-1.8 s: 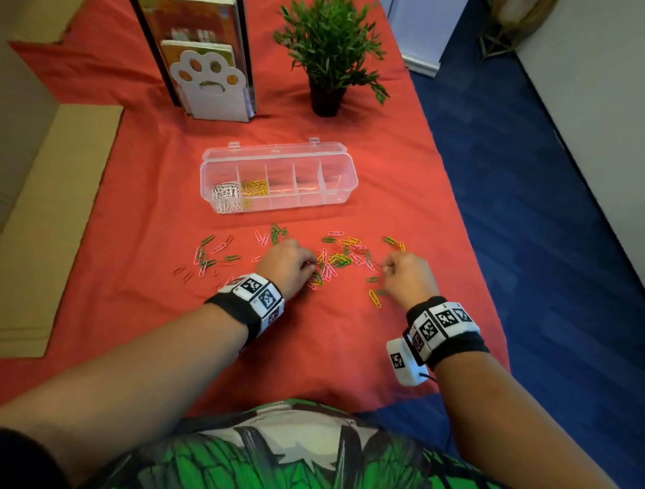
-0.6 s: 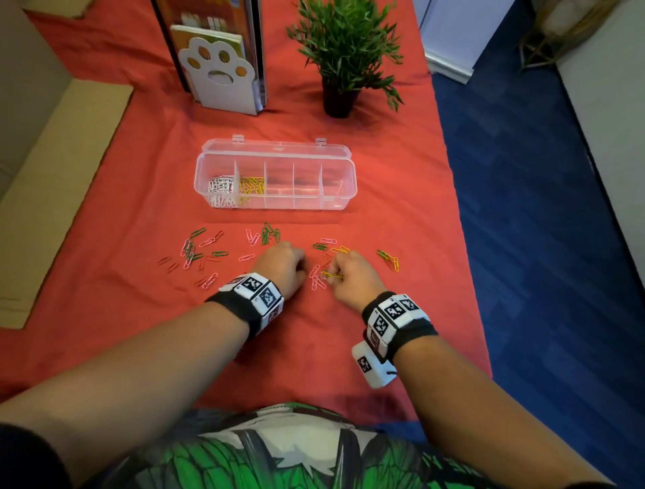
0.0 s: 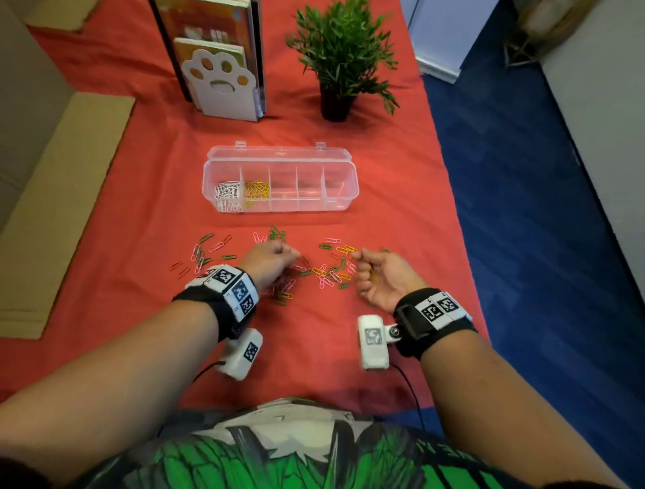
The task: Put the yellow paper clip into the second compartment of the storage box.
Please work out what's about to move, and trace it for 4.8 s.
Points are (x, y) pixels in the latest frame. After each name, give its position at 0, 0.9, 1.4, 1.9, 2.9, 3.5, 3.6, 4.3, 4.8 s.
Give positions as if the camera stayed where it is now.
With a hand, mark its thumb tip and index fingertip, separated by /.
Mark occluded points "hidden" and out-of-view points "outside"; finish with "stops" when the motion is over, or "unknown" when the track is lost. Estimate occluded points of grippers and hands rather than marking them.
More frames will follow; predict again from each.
left hand: (296, 255)/(299, 258) (305, 266)/(305, 264) (288, 263)/(291, 267) (291, 285)/(289, 288) (343, 251)/(349, 243) (343, 258)/(346, 250) (343, 260)/(342, 254) (323, 236)/(331, 240) (352, 239)/(352, 241)
right hand: (359, 253)/(354, 257) (349, 273)/(345, 270) (349, 277)/(346, 266) (363, 243)/(363, 244) (400, 260)/(405, 260) (405, 252)/(398, 258) (408, 250)/(402, 253) (385, 265)/(383, 259) (381, 262)/(386, 259)

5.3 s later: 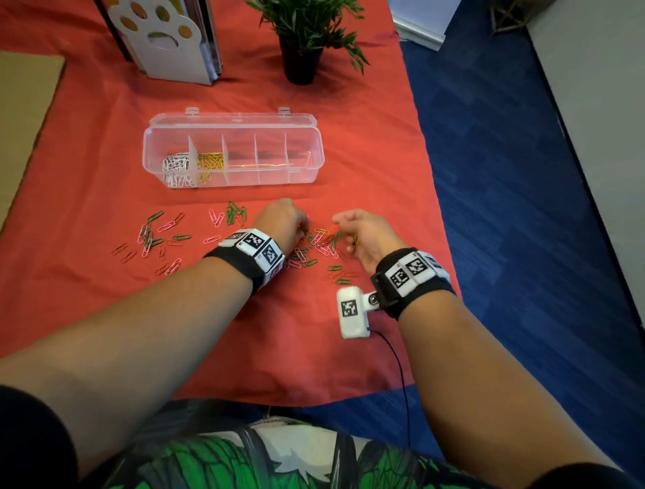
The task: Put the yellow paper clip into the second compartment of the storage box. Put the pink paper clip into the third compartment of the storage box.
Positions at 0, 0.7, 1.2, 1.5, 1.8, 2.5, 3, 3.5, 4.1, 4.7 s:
bunch of yellow paper clips: hidden (256, 231) (210, 230) (189, 210) (180, 146) hidden hidden hidden hidden hidden
bunch of yellow paper clips: (354, 240) hidden hidden hidden (263, 174) hidden hidden hidden hidden hidden
left hand: (302, 231)/(309, 227) (259, 213)/(269, 213) (220, 218)/(224, 210) (199, 199)/(202, 191) (186, 133)/(186, 129) (174, 210)/(177, 204) (227, 273)/(232, 254) (217, 263)/(216, 261) (193, 242)/(200, 246) (209, 239)/(207, 237)
right hand: (341, 224)/(336, 221) (321, 225)/(319, 217) (315, 234)/(314, 221) (305, 222)/(302, 224) (263, 166)/(253, 160) (221, 143)/(207, 124) (264, 251)/(252, 250) (263, 260)/(262, 257) (256, 261)/(256, 258) (256, 256)/(253, 255)

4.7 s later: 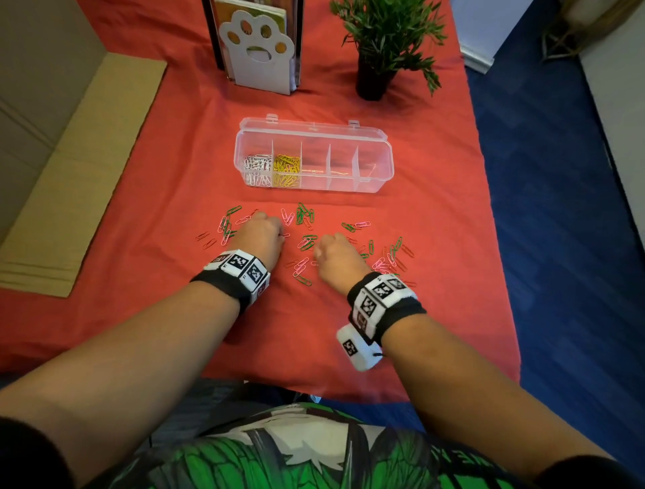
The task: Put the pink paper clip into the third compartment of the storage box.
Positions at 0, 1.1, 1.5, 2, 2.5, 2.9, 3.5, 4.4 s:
bunch of pink paper clips: hidden hidden hidden (276, 245) (274, 240) (273, 237) (271, 231) hidden
left hand: (282, 236)/(279, 234) (275, 246)/(282, 241) (305, 263)/(296, 257) (282, 236)/(289, 239) (289, 212)/(274, 216) (289, 212)/(281, 215) (275, 206)/(282, 215) (280, 223)/(279, 231)
right hand: (323, 256)/(318, 255) (340, 236)/(341, 235) (329, 253)/(324, 245) (330, 249)/(326, 241) (374, 221)/(364, 218) (373, 229)/(368, 224) (350, 223)/(350, 225) (312, 245)/(306, 237)

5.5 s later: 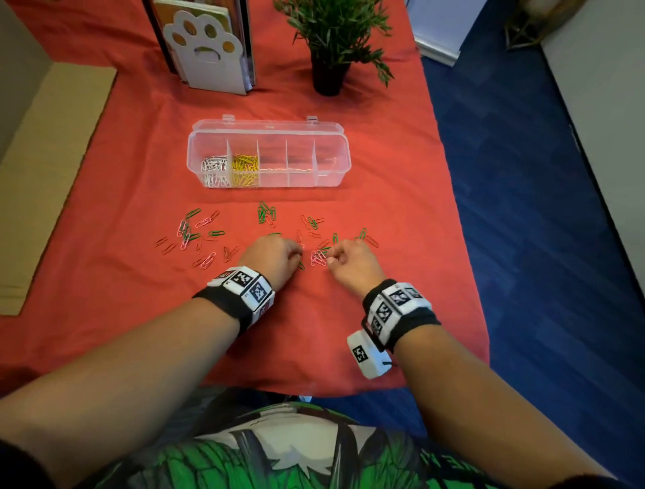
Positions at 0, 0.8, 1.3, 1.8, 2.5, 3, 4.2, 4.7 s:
bunch of pink paper clips: hidden hidden hidden hidden (284, 249) (271, 236) (274, 166) (274, 166)
bunch of pink paper clips: hidden (349, 254) (336, 250) (345, 251) (344, 258) (335, 232) hidden hidden
left hand: (300, 254)/(304, 247) (291, 243)/(291, 250) (302, 238)/(303, 242) (316, 253)/(315, 255) (283, 231)/(298, 230) (266, 213)/(282, 216) (217, 185)/(219, 171) (208, 163)/(205, 174)
right hand: (331, 259)/(328, 259) (346, 241)/(334, 238) (337, 246)/(327, 234) (345, 244)/(341, 241) (334, 231)/(323, 236) (337, 204)/(318, 218) (288, 144)/(270, 130) (302, 180)/(294, 172)

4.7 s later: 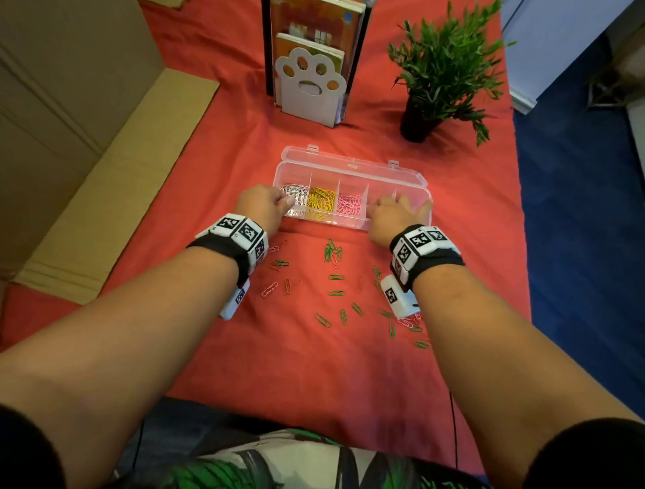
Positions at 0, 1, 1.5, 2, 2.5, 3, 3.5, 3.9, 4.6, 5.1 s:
left hand: (292, 198)/(285, 205) (291, 200)/(284, 203) (337, 281)/(339, 273) (405, 328)/(411, 319) (388, 314)/(385, 306) (373, 296)/(382, 295) (385, 317)/(378, 310) (376, 299)/(382, 304) (356, 275)/(364, 292) (265, 257)/(262, 258)
right hand: (378, 229)/(368, 216) (383, 190)/(369, 183) (455, 287)/(444, 283) (425, 326)/(411, 308) (430, 321)/(429, 305) (420, 319)/(422, 316) (425, 320)/(421, 314) (413, 306)/(412, 308) (401, 307)/(395, 307) (393, 304)/(390, 294)

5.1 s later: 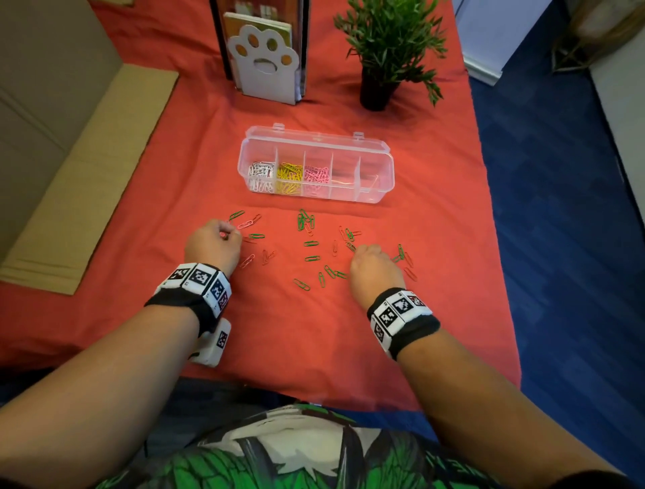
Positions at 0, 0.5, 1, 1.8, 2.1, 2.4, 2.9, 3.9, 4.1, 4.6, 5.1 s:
bunch of pink paper clips: hidden hidden hidden hidden hidden hidden hidden (243, 239) (269, 236) (294, 222) hidden
bunch of pink paper clips: hidden (304, 234) hidden hidden (304, 243) hidden hidden (310, 227) (339, 234) (367, 240) hidden
left hand: (238, 229)/(236, 231) (239, 241)/(234, 238) (214, 224)/(217, 224) (253, 259)/(253, 261) (241, 239)/(242, 239) (232, 245)/(231, 239) (243, 253)/(241, 258) (241, 236)/(249, 236) (261, 224)/(288, 219) (284, 198)/(310, 205) (314, 143)/(319, 140)
right hand: (366, 261)/(364, 253) (305, 235)/(294, 229) (249, 215)/(244, 220) (290, 233)/(287, 231) (296, 231)/(289, 229) (264, 263)/(259, 261) (303, 241)/(307, 240) (313, 238)/(304, 220) (338, 218)/(328, 215) (366, 219)/(352, 218) (371, 216)/(356, 216)

